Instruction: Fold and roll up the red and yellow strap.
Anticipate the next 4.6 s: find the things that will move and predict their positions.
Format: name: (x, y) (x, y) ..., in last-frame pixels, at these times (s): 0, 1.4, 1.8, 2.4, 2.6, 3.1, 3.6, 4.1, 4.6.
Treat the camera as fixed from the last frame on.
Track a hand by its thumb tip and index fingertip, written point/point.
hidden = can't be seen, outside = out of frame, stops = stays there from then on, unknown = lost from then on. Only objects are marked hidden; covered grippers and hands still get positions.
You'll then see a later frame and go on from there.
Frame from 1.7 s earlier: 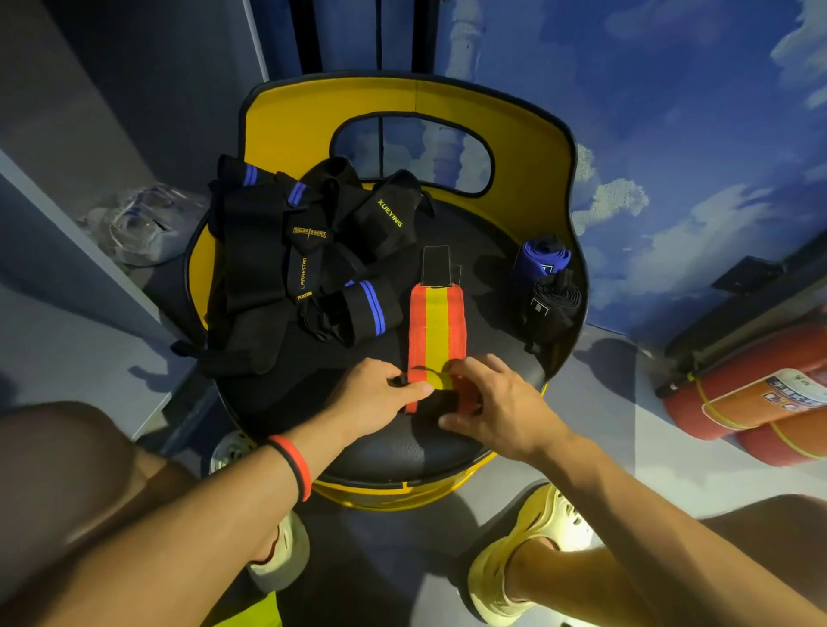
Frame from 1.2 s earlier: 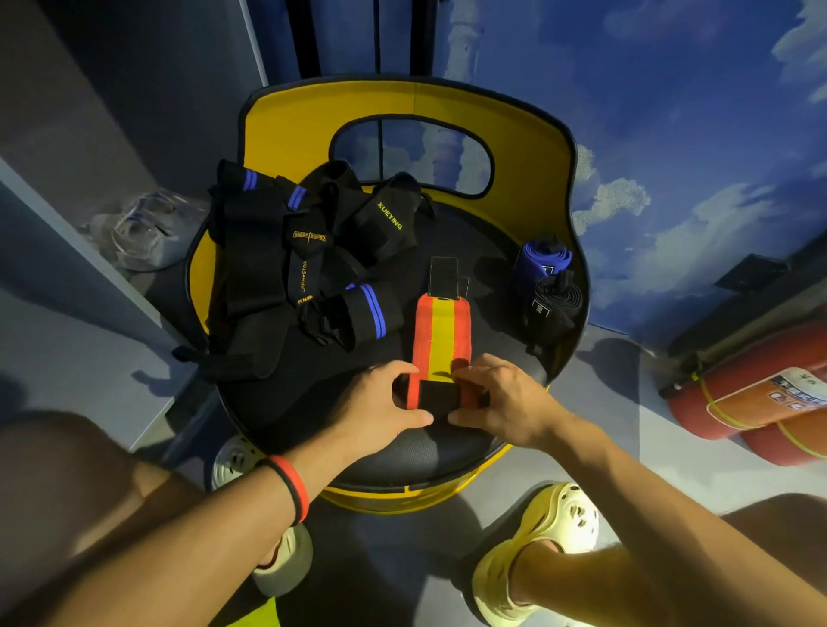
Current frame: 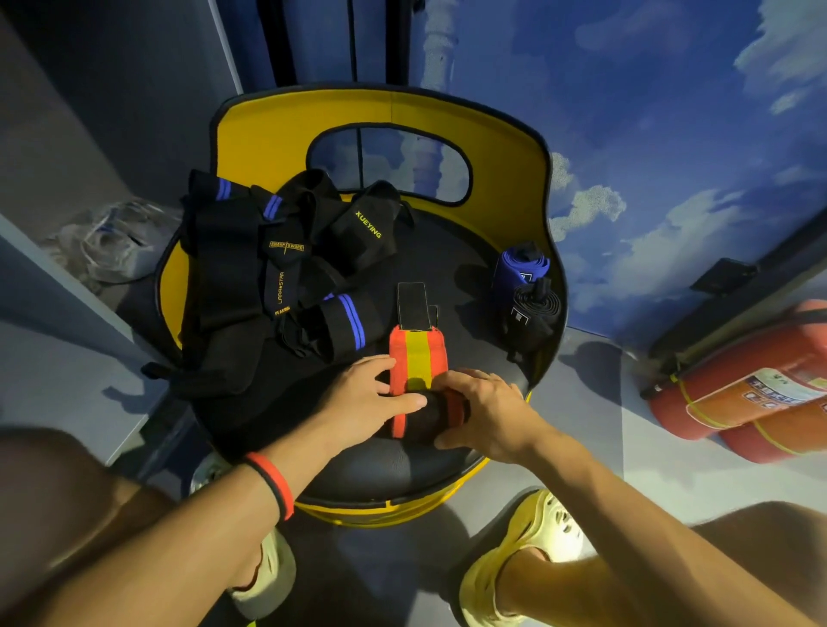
red and yellow strap: (420, 378) (423, 365) (422, 375) (423, 382) (424, 378) (423, 410) (426, 395) (426, 411) (434, 386)
left hand: (424, 399)/(399, 352) (408, 353)/(399, 373) (419, 407)/(402, 374) (418, 379)/(400, 367) (419, 364)/(403, 374) (426, 407)/(404, 407) (427, 369)/(412, 375) (425, 390)/(414, 394) (432, 363)/(408, 373)
right hand: (431, 442)/(427, 385) (434, 385)/(435, 357) (435, 387)/(426, 374) (438, 427)/(437, 365) (433, 410)/(441, 356) (434, 409)/(436, 406) (421, 432)/(435, 369) (434, 417)/(437, 403) (429, 421)/(444, 362)

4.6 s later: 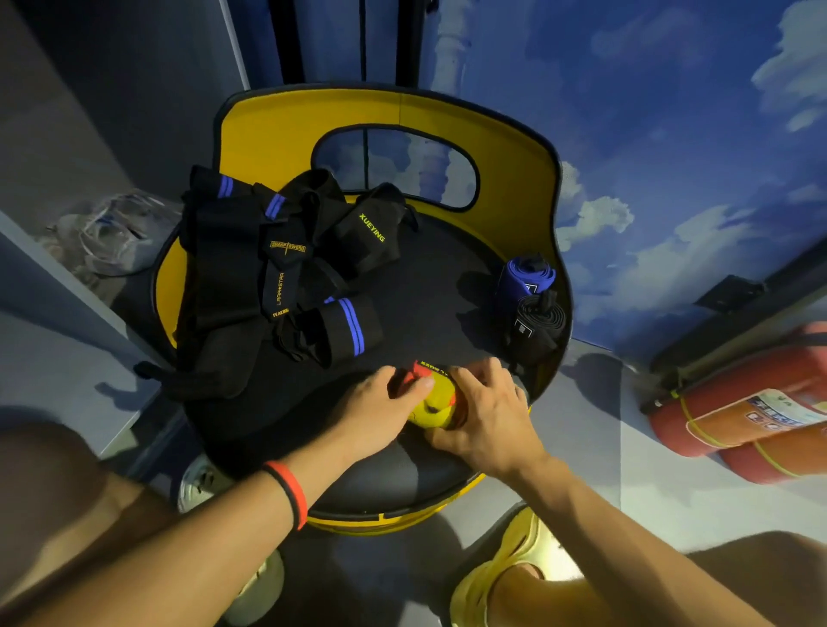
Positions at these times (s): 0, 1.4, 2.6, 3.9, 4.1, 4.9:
red and yellow strap: (433, 397) (417, 390) (424, 385) (426, 390) (429, 389) (434, 392)
left hand: (432, 374)/(406, 382) (417, 424)/(411, 341) (430, 408)/(421, 345) (424, 418)/(420, 358) (423, 417)/(425, 349) (427, 364)/(427, 355)
right hand: (427, 433)/(444, 372) (422, 424)/(430, 358) (454, 356)/(454, 375) (437, 342)/(442, 355) (467, 348)/(471, 345) (433, 374)/(446, 382)

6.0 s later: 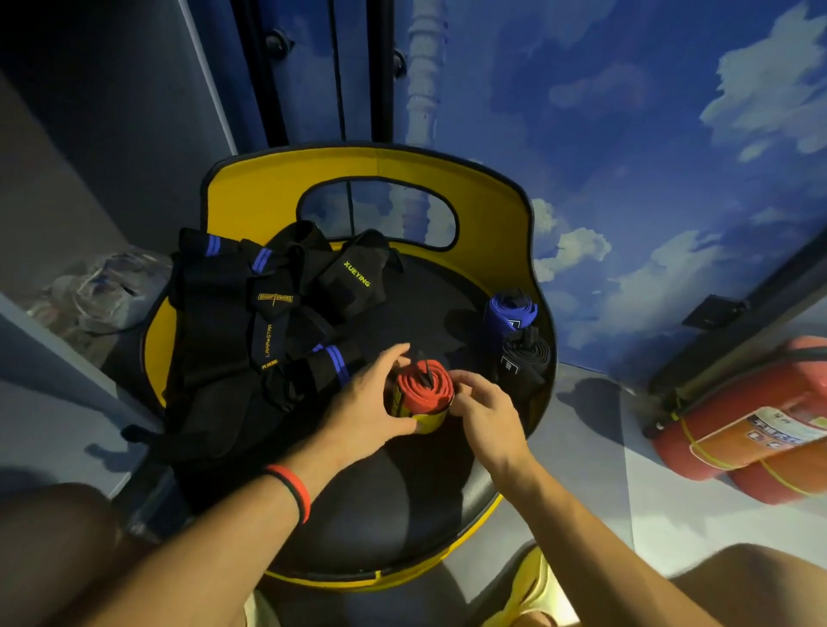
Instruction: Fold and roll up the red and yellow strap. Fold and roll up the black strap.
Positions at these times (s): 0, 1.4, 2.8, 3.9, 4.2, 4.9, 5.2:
red and yellow strap: (424, 393) (493, 275) (477, 276) stops
black strap with gold sword logo: (271, 321) (271, 321) hidden (283, 321) (305, 299) (289, 291) (285, 278)
black strap with blue stripes: (326, 370) (326, 370) (326, 370) (326, 370) (322, 352) (296, 363) (284, 392)
left hand: (421, 428)/(409, 346) (482, 312)/(505, 264) (295, 319)/(302, 308) (280, 338)/(286, 314) (288, 300)/(294, 268) (261, 284)/(277, 254) (252, 265)/(258, 233)
right hand: (457, 402)/(440, 384) (481, 340)/(494, 295) (365, 347)/(367, 315) (297, 326)/(302, 304) (328, 263)/(321, 289) (294, 313)/(313, 308) (308, 310)/(306, 319)

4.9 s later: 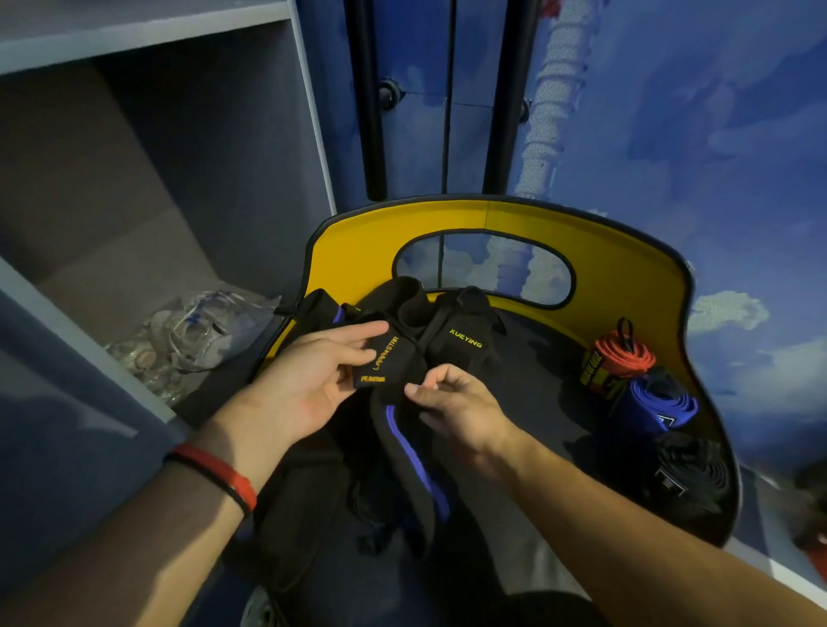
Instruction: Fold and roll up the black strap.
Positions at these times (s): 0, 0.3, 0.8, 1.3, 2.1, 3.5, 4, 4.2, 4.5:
black strap with gold sword logo: (389, 358) (383, 341) (457, 361) (471, 410) (471, 453) (531, 415) (577, 440) (574, 475) (553, 447)
black strap with blue stripes: (411, 465) (390, 491) (399, 512) (390, 456) (395, 467) (392, 431) (389, 417) (373, 411) (348, 398)
black strap with blue stripes: (326, 317) (326, 317) (326, 317) (425, 348) (369, 335) (383, 336) (400, 346) (420, 349) (420, 349)
left hand: (371, 362)/(390, 327) (365, 343)/(372, 305) (448, 449)/(435, 391) (411, 409)/(412, 413) (325, 344)/(348, 337) (355, 373)/(376, 342) (334, 376)/(357, 378) (340, 487)/(362, 476) (501, 463)/(514, 444)
right hand: (402, 394)/(425, 391) (412, 385)/(409, 395) (469, 337)/(455, 333) (481, 407)/(487, 414) (508, 486)/(513, 484) (525, 354)/(503, 323) (613, 370)/(584, 326) (584, 416)/(557, 386) (572, 379)/(547, 354)

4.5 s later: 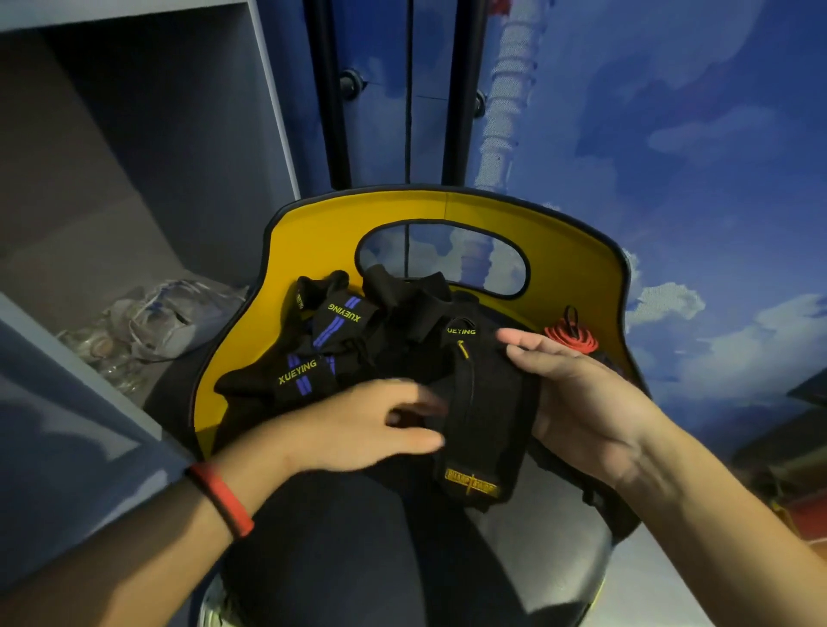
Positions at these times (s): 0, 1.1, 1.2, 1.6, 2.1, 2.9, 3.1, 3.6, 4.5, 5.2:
black strap with gold sword logo: (487, 420) (451, 417) (451, 421) (423, 352) (426, 398) (454, 421) (452, 416) (457, 430) (497, 430) (515, 406)
black strap with gold sword logo: hidden hidden hidden hidden hidden hidden hidden hidden (416, 305) (436, 305)
left hand: (439, 436)/(454, 419) (410, 417)/(452, 374) (421, 417)/(428, 402) (416, 313)/(424, 292) (397, 283)/(403, 267) (437, 304)/(421, 286) (436, 304)/(417, 285) (451, 323)/(453, 307) (467, 413)/(459, 378) (427, 305)/(427, 304)
right hand: (506, 357)/(488, 335) (479, 451)/(477, 450) (489, 439)/(484, 422) (432, 436)/(416, 399) (439, 487)/(427, 470) (492, 522)/(505, 519) (479, 485)/(515, 505) (475, 568)/(506, 584) (470, 497)/(472, 433) (472, 471)/(491, 416)

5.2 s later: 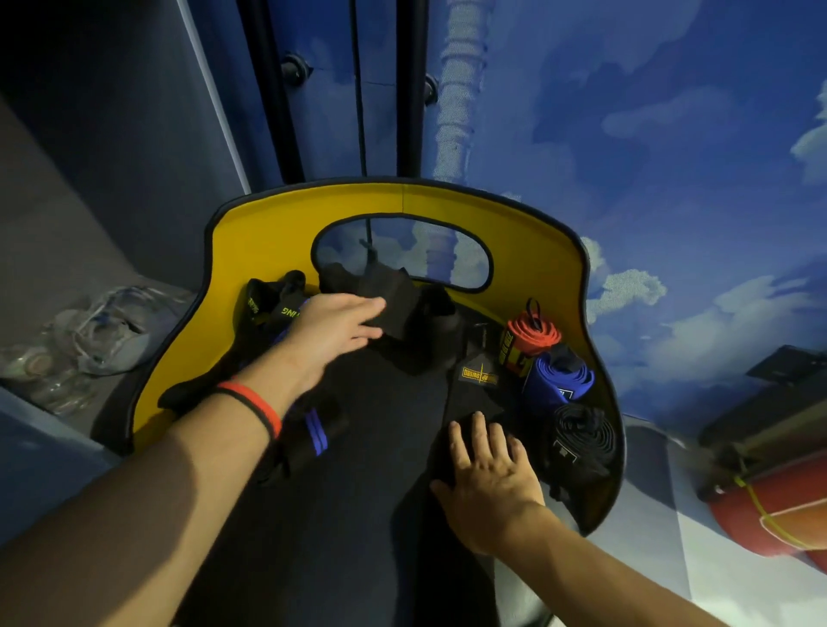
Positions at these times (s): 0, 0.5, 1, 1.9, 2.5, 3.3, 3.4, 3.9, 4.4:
black strap with gold sword logo: (474, 407) (436, 472) stops
black strap with gold sword logo: (394, 304) (371, 308) (371, 308) (376, 302) (413, 309) (398, 316) (399, 314) (407, 329) (358, 307)
black strap with blue stripes: (308, 433) (308, 433) (230, 427) (281, 447) (281, 447) (269, 447) (266, 441) (210, 388) (210, 388)
black strap with blue stripes: (278, 308) (283, 320) (282, 324) (289, 304) (267, 319) (240, 343) (228, 342) (183, 348) (183, 348)
left hand: (382, 304)/(383, 303) (255, 354)/(235, 369) (279, 452)/(287, 419) (305, 370)/(282, 318) (281, 378)/(244, 331) (341, 436)/(337, 388) (333, 421)/(326, 371) (413, 371)/(409, 326) (389, 310)/(380, 307)
right hand: (436, 475)/(455, 416) (417, 443)/(436, 387) (316, 446)/(334, 417) (375, 316)/(378, 296) (432, 329)/(443, 316) (400, 378)/(383, 369) (414, 362)/(397, 358) (422, 332)/(410, 299) (359, 371)/(402, 336)

